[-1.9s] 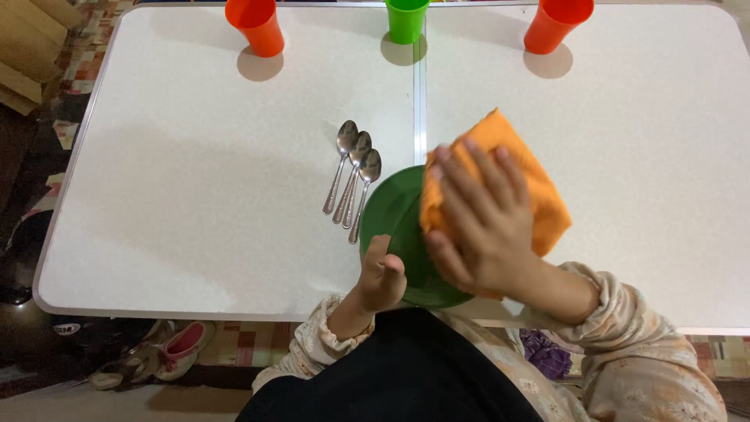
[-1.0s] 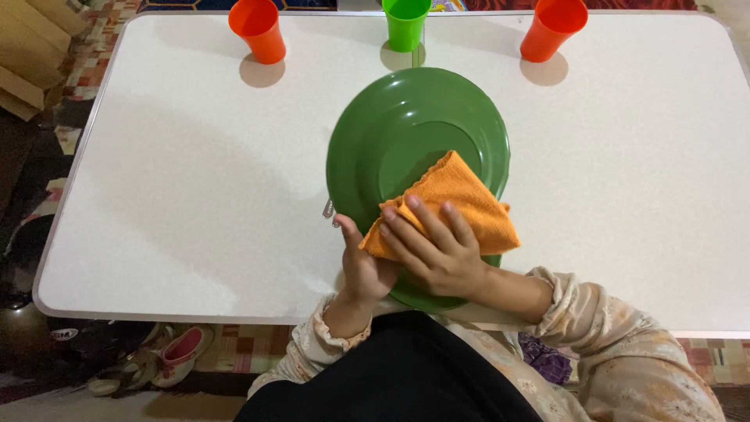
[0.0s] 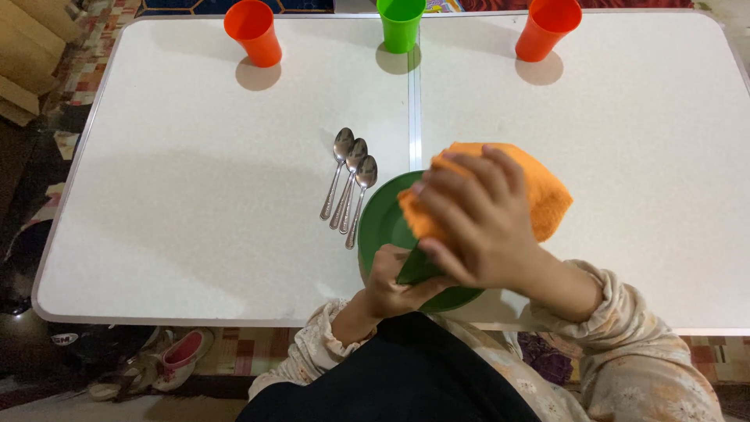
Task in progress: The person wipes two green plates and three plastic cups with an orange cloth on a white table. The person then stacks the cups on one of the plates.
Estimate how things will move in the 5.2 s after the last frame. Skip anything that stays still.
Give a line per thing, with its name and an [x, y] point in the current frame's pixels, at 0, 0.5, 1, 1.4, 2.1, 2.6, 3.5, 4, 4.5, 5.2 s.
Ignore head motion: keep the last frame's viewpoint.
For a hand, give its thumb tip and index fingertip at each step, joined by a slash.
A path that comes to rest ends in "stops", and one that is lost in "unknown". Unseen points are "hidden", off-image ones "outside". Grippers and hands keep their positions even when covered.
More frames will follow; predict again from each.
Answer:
green plate: [431, 249] [446, 245] [441, 207] [463, 240] [456, 226] [435, 195] [437, 209] [432, 207] [416, 198] [387, 192]
orange cloth: [498, 193] [516, 211] [522, 209] [513, 198] [516, 210] [535, 212] [524, 193] [459, 201] [409, 207] [450, 168]
left hand: [443, 274]/[430, 280] [454, 286]/[440, 284] [425, 275]/[411, 259] [460, 277]/[448, 277] [453, 284]/[416, 291] [400, 252]/[377, 221] [376, 212]/[391, 187] [378, 218]/[397, 195] [345, 223]/[377, 188] [330, 235]/[338, 200]
right hand: [418, 245]/[410, 191] [438, 250]/[446, 199] [512, 166]/[496, 166] [490, 230]/[493, 176] [507, 165]/[493, 171] [512, 152]/[525, 154] [544, 167]/[531, 144] [421, 249]/[415, 172] [408, 278]/[383, 225] [439, 187]/[449, 182]

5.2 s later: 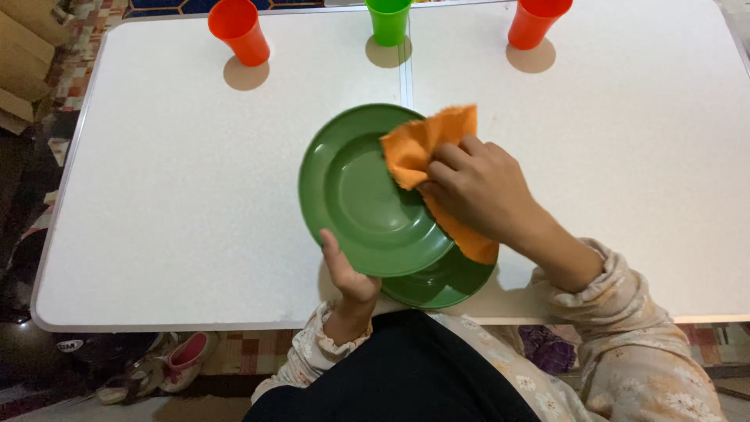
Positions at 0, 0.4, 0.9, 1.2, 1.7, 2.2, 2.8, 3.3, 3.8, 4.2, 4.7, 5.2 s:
green plate: [379, 190] [408, 196] [404, 193] [391, 189] [422, 211] [395, 189] [434, 217] [376, 192] [409, 206] [423, 207] [378, 193] [436, 217]
orange cloth: [439, 164] [468, 173] [431, 151] [385, 219] [417, 132] [371, 229] [416, 144] [377, 237] [429, 126] [364, 216] [411, 185] [392, 166]
left hand: [322, 236]/[330, 201] [366, 246]/[344, 226] [363, 243]/[346, 220] [332, 230]/[351, 199] [374, 258]/[364, 216] [330, 252]/[368, 215] [385, 264]/[367, 243] [315, 247]/[328, 209] [352, 260]/[352, 236] [342, 253]/[362, 209] [313, 251]/[326, 205] [354, 244]/[366, 217]
right hand: [429, 184]/[439, 178] [503, 186]/[478, 150] [434, 174]/[443, 167] [391, 287]/[372, 238] [390, 221]/[392, 143] [406, 350]/[361, 249] [393, 264]/[393, 161] [414, 294]/[374, 260] [416, 203]/[402, 147] [396, 283]/[353, 240] [432, 242]/[400, 208] [405, 231]/[378, 186]

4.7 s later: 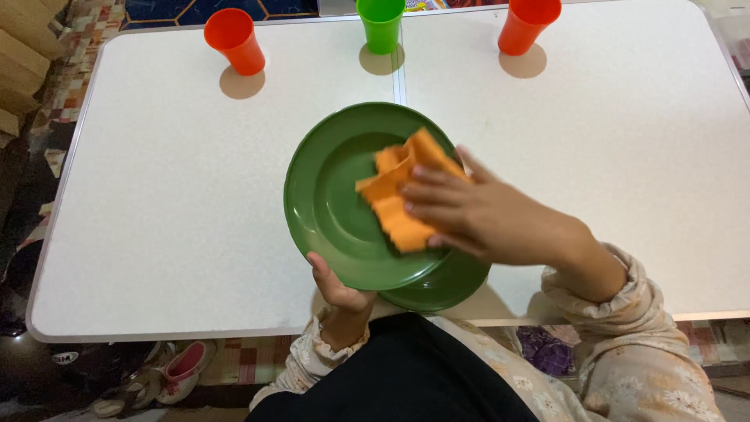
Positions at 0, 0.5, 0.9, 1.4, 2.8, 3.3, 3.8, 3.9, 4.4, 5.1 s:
green plate: [375, 196] [433, 219] [436, 232] [414, 208] [419, 207] [362, 179] [386, 196] [398, 205] [395, 184] [402, 210]
orange cloth: [408, 188] [388, 168] [414, 137] [475, 146] [389, 199] [372, 238] [431, 152] [426, 156] [366, 227] [516, 92]
left hand: [311, 254]/[324, 208] [352, 247]/[364, 220] [368, 265]/[374, 240] [378, 240]/[358, 200] [393, 262]/[366, 229] [287, 234]/[365, 193] [319, 252]/[343, 201] [340, 253]/[368, 203] [311, 247]/[363, 206] [390, 288]/[399, 266]
right hand: [429, 243]/[398, 209] [402, 233]/[375, 189] [408, 201]/[400, 150] [478, 150]/[482, 141] [391, 254]/[375, 195] [411, 274]/[366, 259] [444, 164]/[428, 134] [437, 179]/[424, 140] [397, 283]/[356, 254] [525, 91]/[521, 98]

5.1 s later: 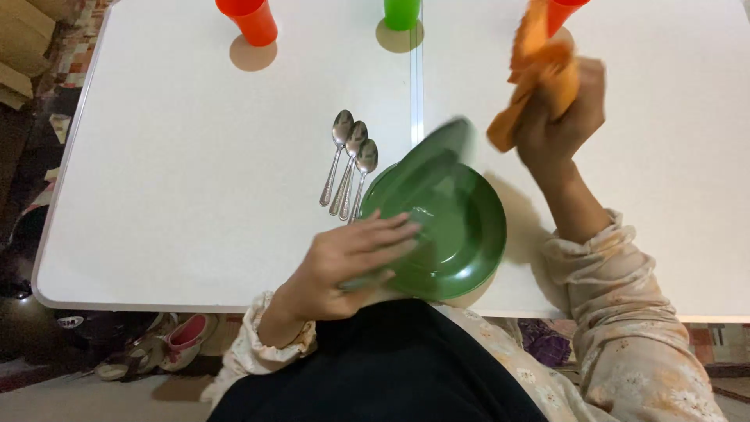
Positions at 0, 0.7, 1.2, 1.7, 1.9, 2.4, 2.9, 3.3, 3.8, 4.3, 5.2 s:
green plate: [410, 199] [440, 241] stops
orange cloth: [539, 80] [477, 115] [460, 127] [460, 121] [463, 118] [481, 88] [441, 160] [468, 173] [442, 181] [487, 173] [479, 174]
red-orange plastic cup: [250, 19] [250, 19] [250, 19] outside outside [350, 44] [395, 192] [458, 232] [425, 201] [471, 232] [438, 199]
left hand: [394, 278]/[405, 257] [433, 296]/[460, 236] [322, 74]/[304, 43] [302, 48]/[290, 20] [292, 41]/[296, 21] [384, 92]/[373, 66] [437, 202]/[427, 209] [459, 239]/[478, 236] [433, 183]/[441, 156] [466, 245]/[486, 239] [454, 207]/[448, 213]
right hand: [550, 79]/[544, 87] [491, 114]/[485, 110] [472, 124]/[468, 122] [474, 120]/[464, 113] [475, 117]/[467, 113] [494, 88]/[492, 90] [429, 238]/[437, 166] [489, 170]/[470, 186] [445, 208]/[450, 163] [502, 177]/[469, 149] [468, 205]/[484, 167]

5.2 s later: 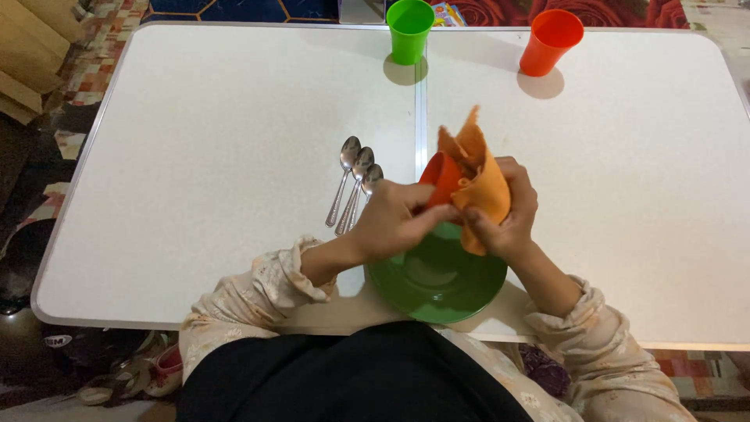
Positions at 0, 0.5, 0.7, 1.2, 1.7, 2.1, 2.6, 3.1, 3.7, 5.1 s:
orange cloth: [480, 182] [490, 185] [490, 168] [491, 187] [488, 170] [497, 217] [492, 215] [489, 213] [491, 206] [467, 227]
red-orange plastic cup: [446, 183] [453, 196] [458, 195] [481, 213] [459, 192] [446, 226] [448, 197] [464, 187] [465, 179] [439, 190]
left hand: [455, 212]/[448, 219] [447, 194]/[452, 200] [461, 228]/[447, 232] [457, 232]/[446, 220] [456, 210]/[444, 198] [454, 219]/[449, 203] [452, 187]/[464, 186] [456, 213]/[458, 154] [452, 213]/[472, 171] [440, 220]/[446, 151]
right hand: [469, 212]/[484, 175] [514, 214]/[499, 192] [514, 178]/[484, 168] [511, 181]/[475, 171] [473, 218]/[483, 154] [476, 238]/[485, 211] [460, 220]/[491, 214] [484, 201]/[485, 212] [479, 198]/[487, 180] [447, 219]/[458, 201]

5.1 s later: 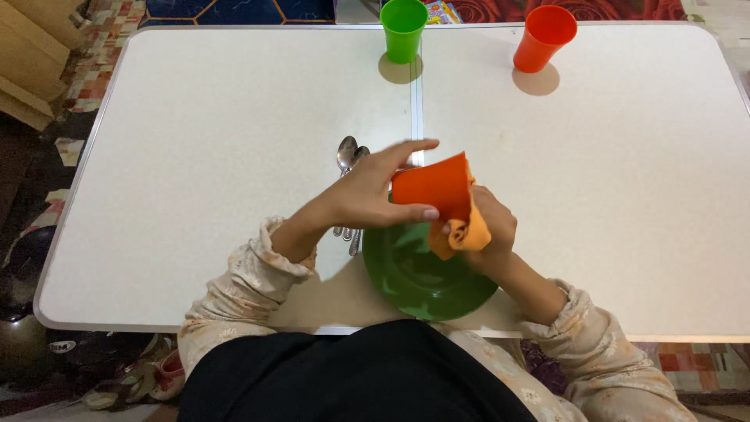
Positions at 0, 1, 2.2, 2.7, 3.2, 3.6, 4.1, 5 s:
orange cloth: [464, 226] [476, 216] [470, 228] [478, 204] [473, 215] [473, 208] [470, 213] [501, 176]
red-orange plastic cup: [434, 190] [445, 183] [438, 197] [454, 184] [436, 197] [448, 189] [439, 206] [454, 206]
left hand: [435, 220]/[441, 150] [441, 195]/[434, 132] [441, 198]/[442, 167] [451, 212]/[468, 167] [441, 206]/[450, 175] [445, 212]/[456, 163] [444, 238]/[442, 173] [449, 233]/[418, 204]
right hand: [443, 219]/[455, 201] [456, 215]/[460, 216] [454, 224]/[464, 235] [471, 193]/[470, 210] [457, 210]/[464, 221] [460, 197]/[467, 214] [453, 205]/[462, 222] [506, 196]/[467, 184]

